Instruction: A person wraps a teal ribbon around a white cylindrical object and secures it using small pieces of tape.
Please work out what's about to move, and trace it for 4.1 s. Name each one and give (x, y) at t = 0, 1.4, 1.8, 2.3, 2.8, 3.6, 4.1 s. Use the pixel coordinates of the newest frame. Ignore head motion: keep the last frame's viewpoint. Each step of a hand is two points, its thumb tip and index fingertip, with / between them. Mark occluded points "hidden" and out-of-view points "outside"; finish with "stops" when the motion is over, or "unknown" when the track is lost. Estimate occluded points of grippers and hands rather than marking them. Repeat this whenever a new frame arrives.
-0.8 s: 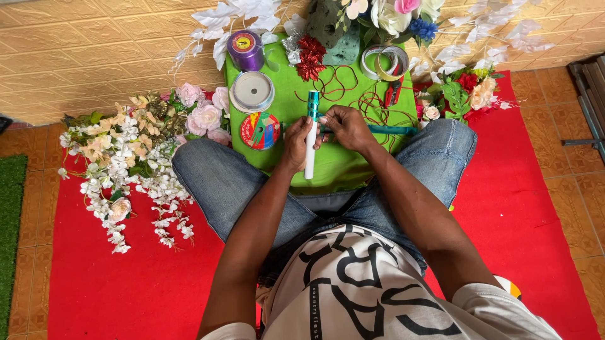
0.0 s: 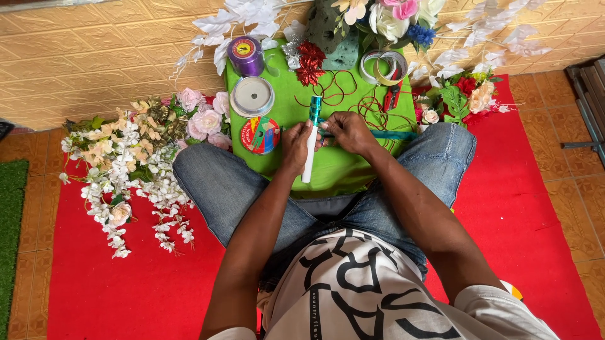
white cylindrical tube: (311, 139) (312, 136) (311, 137) (308, 134) (303, 131) stops
teal metallic ribbon: (373, 133) (370, 129) (368, 130) (369, 129) (368, 127) (375, 123) (358, 120)
left hand: (310, 121)/(317, 130) (308, 121)/(318, 127) (312, 121)/(320, 128) (309, 119)/(316, 127) (303, 115)/(311, 123) (298, 113)/(307, 122) (298, 113)/(307, 123)
right hand: (322, 126)/(325, 132) (316, 121)/(319, 129) (317, 123)/(320, 130) (318, 124)/(320, 130) (325, 120)/(326, 123) (335, 114)/(331, 107) (343, 107)/(342, 102)

